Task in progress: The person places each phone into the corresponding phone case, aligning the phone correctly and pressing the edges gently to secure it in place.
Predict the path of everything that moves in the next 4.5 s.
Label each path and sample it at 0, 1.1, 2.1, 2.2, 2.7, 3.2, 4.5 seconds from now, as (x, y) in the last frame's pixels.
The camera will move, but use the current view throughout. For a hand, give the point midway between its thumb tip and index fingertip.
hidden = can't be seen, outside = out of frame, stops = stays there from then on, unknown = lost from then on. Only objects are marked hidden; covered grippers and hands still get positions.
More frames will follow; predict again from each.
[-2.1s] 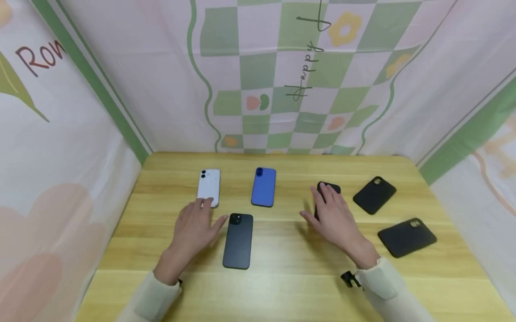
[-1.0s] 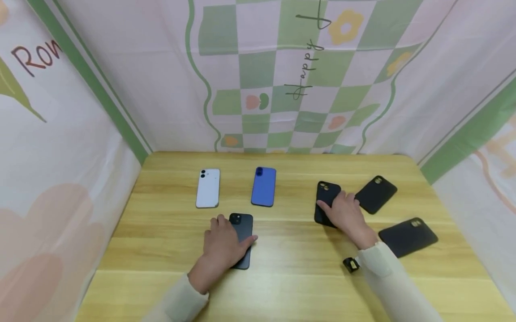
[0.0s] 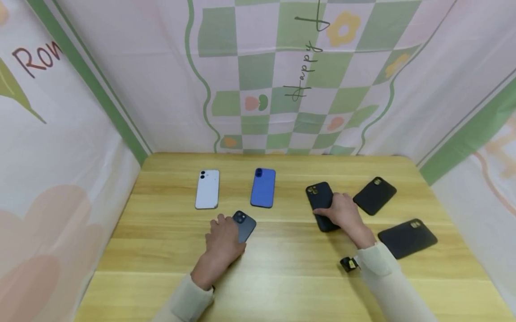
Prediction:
black phone: (237, 235) (240, 236) (240, 220) (240, 218) (250, 220) (253, 222) (259, 225)
black phone case: (324, 207) (324, 205) (315, 198) (313, 198) (304, 195) (294, 198) (265, 212)
left hand: (247, 235) (251, 226) (248, 209) (248, 207) (259, 207) (265, 208) (263, 196)
right hand: (333, 210) (334, 200) (327, 198) (326, 199) (316, 196) (309, 200) (275, 211)

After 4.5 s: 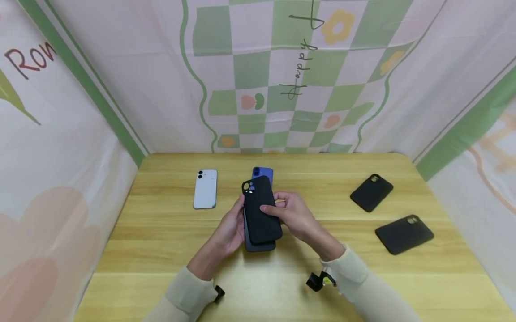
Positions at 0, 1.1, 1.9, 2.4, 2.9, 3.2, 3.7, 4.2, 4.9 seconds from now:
black phone: (257, 224) (257, 219) (261, 221) (264, 222) (264, 224) (264, 225) (264, 226) (259, 220) (255, 213)
black phone case: (262, 210) (257, 214) (261, 220) (264, 221) (264, 223) (264, 224) (264, 225) (259, 219) (255, 212)
left hand: (261, 195) (264, 198) (271, 203) (274, 205) (275, 208) (275, 209) (276, 209) (269, 204) (265, 198)
right hand: (273, 209) (272, 210) (275, 188) (278, 191) (280, 193) (280, 194) (280, 195) (279, 197) (276, 207)

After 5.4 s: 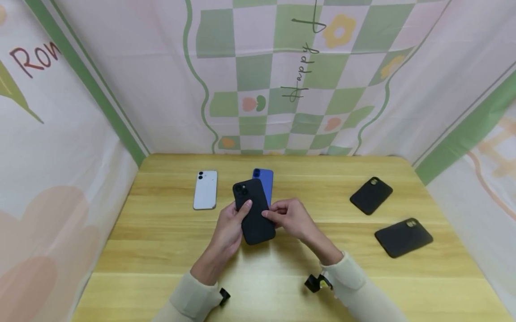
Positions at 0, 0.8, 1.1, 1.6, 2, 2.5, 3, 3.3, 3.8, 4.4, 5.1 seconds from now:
black phone: (254, 212) (255, 223) (253, 221) (251, 211) (250, 209) (252, 211) (254, 213) (257, 214) (264, 216) (266, 220) (261, 212)
black phone case: (254, 211) (255, 223) (253, 221) (251, 211) (250, 209) (251, 210) (254, 212) (257, 213) (264, 216) (266, 220) (261, 212)
left hand: (262, 198) (262, 201) (260, 200) (254, 190) (250, 189) (251, 189) (253, 192) (254, 196) (261, 206) (270, 213) (263, 205)
right hand: (274, 215) (276, 226) (276, 222) (279, 219) (281, 219) (283, 219) (287, 218) (291, 215) (296, 206) (294, 205) (296, 214)

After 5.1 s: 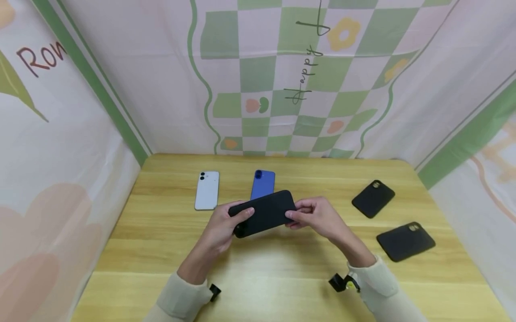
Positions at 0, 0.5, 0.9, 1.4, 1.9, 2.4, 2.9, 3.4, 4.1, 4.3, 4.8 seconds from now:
black phone: (263, 214) (262, 213) (263, 213) (262, 212) (262, 206) (260, 213) (262, 222) (262, 224) (256, 223) (253, 228) (252, 241)
black phone case: (263, 214) (262, 213) (263, 213) (262, 212) (262, 206) (260, 213) (262, 222) (262, 224) (256, 223) (253, 228) (252, 241)
left hand: (264, 207) (264, 206) (264, 206) (262, 204) (260, 201) (261, 207) (267, 215) (266, 214) (257, 222) (256, 227) (255, 239)
right hand: (297, 216) (297, 216) (297, 216) (297, 214) (298, 214) (295, 211) (287, 219) (284, 226) (276, 231) (275, 232) (272, 238)

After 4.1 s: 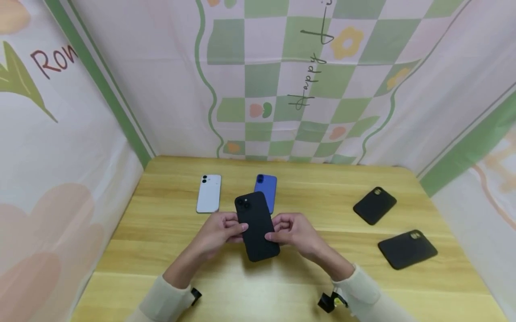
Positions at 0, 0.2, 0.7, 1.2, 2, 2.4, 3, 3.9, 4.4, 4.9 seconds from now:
black phone: (257, 226) (255, 232) (253, 244) (254, 253) (252, 262) (250, 262) (250, 264) stops
black phone case: (257, 226) (255, 232) (253, 244) (254, 253) (252, 262) (250, 262) (250, 264) stops
left hand: (259, 225) (257, 230) (256, 242) (257, 250) (251, 256) (252, 257) (251, 259) (247, 250) (215, 201) (204, 194)
right hand: (278, 234) (276, 236) (274, 242) (273, 251) (273, 261) (272, 261) (273, 265) (280, 265) (326, 244) (407, 244)

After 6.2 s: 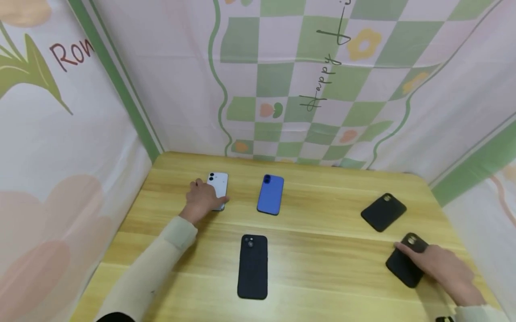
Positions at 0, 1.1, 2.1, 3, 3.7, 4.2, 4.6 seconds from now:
white phone: (216, 191) (216, 190) (216, 191) (222, 184) (254, 201) (264, 208) (268, 213)
black phone case: (409, 260) (417, 265) (413, 267) (372, 236) (327, 211) (301, 204) (291, 205)
left hand: (229, 201) (224, 192) (223, 187) (231, 178) (264, 190) (273, 199) (280, 203)
right hand: (425, 257) (420, 261) (413, 259) (387, 234) (345, 211) (311, 197) (301, 198)

